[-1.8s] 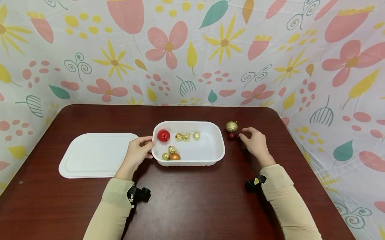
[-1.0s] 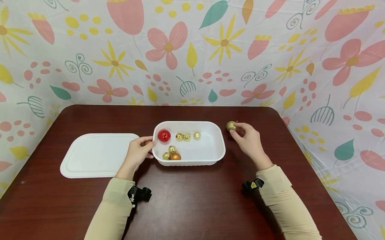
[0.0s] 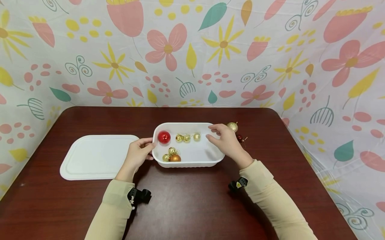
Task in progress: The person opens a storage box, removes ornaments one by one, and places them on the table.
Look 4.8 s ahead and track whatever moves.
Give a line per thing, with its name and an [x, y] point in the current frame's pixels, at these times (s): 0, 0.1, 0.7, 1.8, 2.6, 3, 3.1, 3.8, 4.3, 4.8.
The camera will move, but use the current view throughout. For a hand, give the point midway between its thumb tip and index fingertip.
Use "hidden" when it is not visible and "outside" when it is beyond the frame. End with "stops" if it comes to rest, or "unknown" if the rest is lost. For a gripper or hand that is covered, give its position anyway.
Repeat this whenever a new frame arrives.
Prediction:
small gold ball ornament: [197, 137] [197, 137] [197, 137] [196, 140] [199, 139] [201, 137] [202, 137] [210, 137] [219, 136] [229, 137]
right hand: [214, 132] [211, 133] [203, 135] [202, 141] [203, 138] [205, 137] [206, 137] [214, 136] [224, 135] [233, 136]

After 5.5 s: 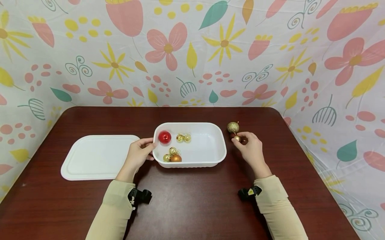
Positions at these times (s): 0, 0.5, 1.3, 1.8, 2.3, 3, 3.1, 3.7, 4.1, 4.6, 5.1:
right hand: [241, 137] [242, 140] [240, 144] [241, 143] [240, 140] [234, 137] [233, 137] [225, 135] [218, 135] [207, 136] [199, 136]

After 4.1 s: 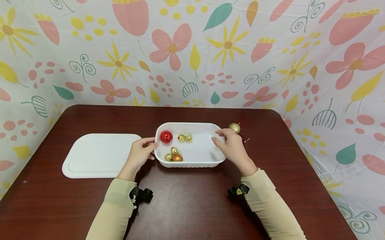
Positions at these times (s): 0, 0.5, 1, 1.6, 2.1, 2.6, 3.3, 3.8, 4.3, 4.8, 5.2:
small gold ball ornament: [189, 138] [189, 138] [189, 138] [189, 138] [189, 138] [188, 138] [188, 143] [188, 144] [191, 144] [197, 141] [205, 138]
right hand: [220, 135] [209, 136] [200, 136] [196, 137] [195, 139] [195, 140] [195, 144] [194, 144] [197, 144] [204, 142] [211, 138]

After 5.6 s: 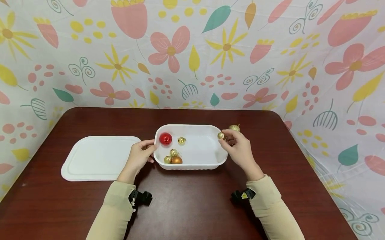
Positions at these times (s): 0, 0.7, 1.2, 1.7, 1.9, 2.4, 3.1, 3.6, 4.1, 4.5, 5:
small gold ball ornament: [221, 136] [242, 139] [245, 142] [244, 146] stops
right hand: [227, 136] [248, 138] [253, 143] [251, 146] [250, 147] [250, 143] [228, 135] [206, 138] [194, 138] [188, 140] [187, 143]

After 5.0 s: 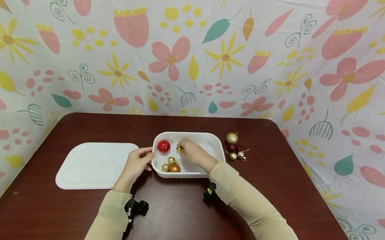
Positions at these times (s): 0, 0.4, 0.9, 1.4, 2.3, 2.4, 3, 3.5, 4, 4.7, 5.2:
small gold ball ornament: [180, 149] [183, 151] [190, 149] [197, 148] [226, 145] [230, 145] [245, 147] [246, 150] [246, 152] stops
right hand: [185, 150] [188, 151] [194, 150] [201, 148] [233, 145] [236, 145] [251, 145] [254, 148] [253, 149] [251, 143] [240, 141]

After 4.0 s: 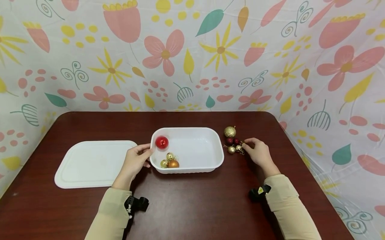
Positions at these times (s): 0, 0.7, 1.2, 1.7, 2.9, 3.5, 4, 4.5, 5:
large shiny red ball ornament: [162, 143] [162, 143] [162, 143] [162, 143] [162, 143] [162, 143] [161, 143] [163, 146] [170, 144]
right hand: [251, 142] [249, 137] [238, 135] [221, 135] [184, 138] [172, 140] [165, 144] [168, 146] [174, 142]

